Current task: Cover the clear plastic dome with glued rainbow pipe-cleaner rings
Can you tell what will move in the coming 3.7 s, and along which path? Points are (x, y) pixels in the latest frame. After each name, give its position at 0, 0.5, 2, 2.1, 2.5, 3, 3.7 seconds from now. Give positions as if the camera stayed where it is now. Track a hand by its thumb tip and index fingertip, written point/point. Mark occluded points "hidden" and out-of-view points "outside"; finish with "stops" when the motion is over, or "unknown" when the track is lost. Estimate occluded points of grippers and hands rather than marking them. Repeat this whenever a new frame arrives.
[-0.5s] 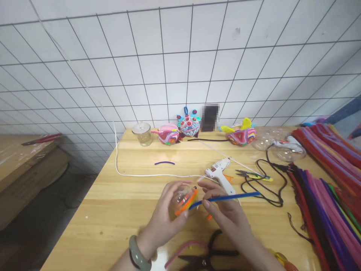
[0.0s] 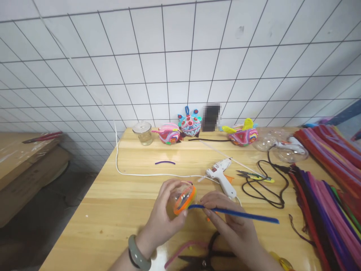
blue pipe cleaner: (231, 212) (236, 222) (163, 177) (164, 175) (160, 184) (159, 186) (142, 189)
left hand: (187, 209)/(184, 184) (189, 214)/(184, 187) (176, 194)/(177, 180) (177, 195)/(181, 182) (182, 203)/(186, 183) (182, 209)/(183, 181) (174, 204)/(176, 177)
right hand: (206, 209)/(204, 211) (207, 214)/(204, 218) (196, 215)/(197, 188) (193, 219)/(197, 187) (193, 217)/(200, 186) (199, 213)/(201, 186) (221, 181)/(227, 170)

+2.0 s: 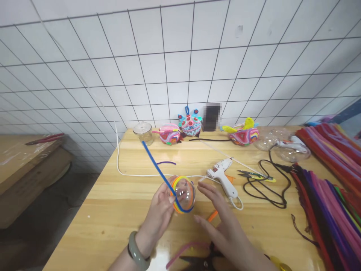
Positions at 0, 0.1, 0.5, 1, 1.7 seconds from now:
clear plastic dome with colored rings: (183, 194) (185, 196) (191, 202) (188, 202) (182, 195)
blue pipe cleaner: (164, 178) (164, 175) (160, 184) (159, 186) (143, 190)
left hand: (176, 194)/(178, 180) (177, 196)/(182, 183) (182, 204)/(187, 184) (182, 210)/(184, 182) (175, 204)/(176, 178)
right hand: (197, 215)/(198, 189) (194, 219)/(198, 187) (194, 217)/(201, 187) (200, 213)/(201, 186) (222, 181)/(228, 170)

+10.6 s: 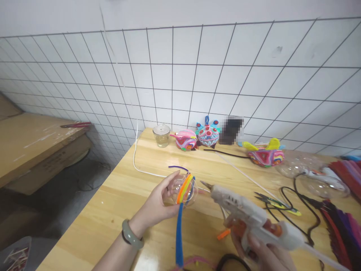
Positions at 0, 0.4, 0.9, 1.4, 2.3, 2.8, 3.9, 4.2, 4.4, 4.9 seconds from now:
clear plastic dome with colored rings: (184, 190) (189, 197) (189, 197) (196, 208) (201, 216) (202, 216) (202, 221) stops
blue pipe cleaner: (179, 226) (176, 191) (200, 198) (245, 253) (246, 221) (241, 216) (229, 207) (229, 208) (227, 210) (223, 212)
white hot glue gun: hidden (247, 195) (233, 195) stops
left hand: (186, 207)/(181, 172) (187, 207)/(185, 180) (194, 213)/(189, 185) (198, 226)/(201, 194) (205, 236)/(203, 199) (206, 237)/(205, 201) (209, 236)/(208, 203) (207, 236)/(208, 203) (205, 227)/(209, 205) (208, 227)/(210, 203)

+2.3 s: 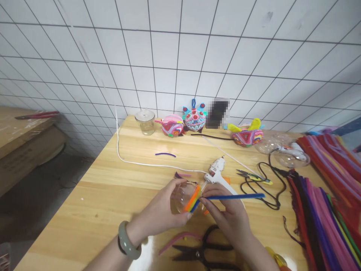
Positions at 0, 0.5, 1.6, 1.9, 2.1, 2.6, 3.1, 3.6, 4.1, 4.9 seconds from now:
clear plastic dome with colored rings: (187, 199) (188, 199) (189, 203) (191, 202) (190, 202) (188, 202) (187, 199) (186, 199) (187, 198) (179, 190)
blue pipe cleaner: (228, 197) (225, 193) (214, 187) (214, 188) (212, 190) (208, 192) (210, 194) (210, 194) (209, 192) (198, 216)
left hand: (191, 217)/(190, 182) (192, 217)/(191, 184) (195, 216)/(194, 186) (193, 217)/(194, 186) (191, 210)/(195, 187) (193, 208)/(196, 185) (192, 209)/(194, 179) (191, 207)/(192, 176) (192, 209)/(191, 177) (180, 198)/(175, 169)
right hand: (203, 197)/(202, 199) (202, 196)/(201, 198) (199, 195)/(199, 191) (198, 196)/(196, 187) (195, 199)/(194, 189) (192, 203)/(190, 192) (194, 202)/(187, 196) (193, 202)/(186, 195) (203, 196)/(196, 188) (204, 229)/(198, 227)

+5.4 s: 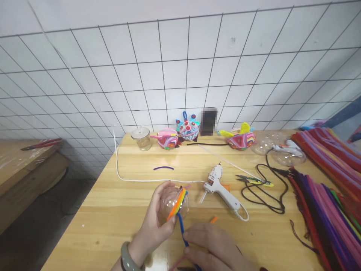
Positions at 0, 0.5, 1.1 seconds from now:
clear plastic dome with colored rings: (175, 203) (173, 201) (165, 199)
blue pipe cleaner: (184, 238) (186, 240) (140, 196)
left hand: (176, 213)/(170, 184) (173, 212)/(169, 183) (153, 195)/(163, 173)

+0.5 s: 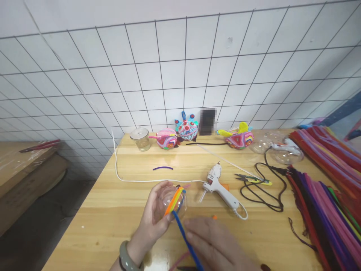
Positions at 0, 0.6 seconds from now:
clear plastic dome with colored rings: (173, 201) (164, 199)
blue pipe cleaner: (186, 239) (139, 197)
left hand: (172, 212)/(168, 183) (152, 195)/(163, 173)

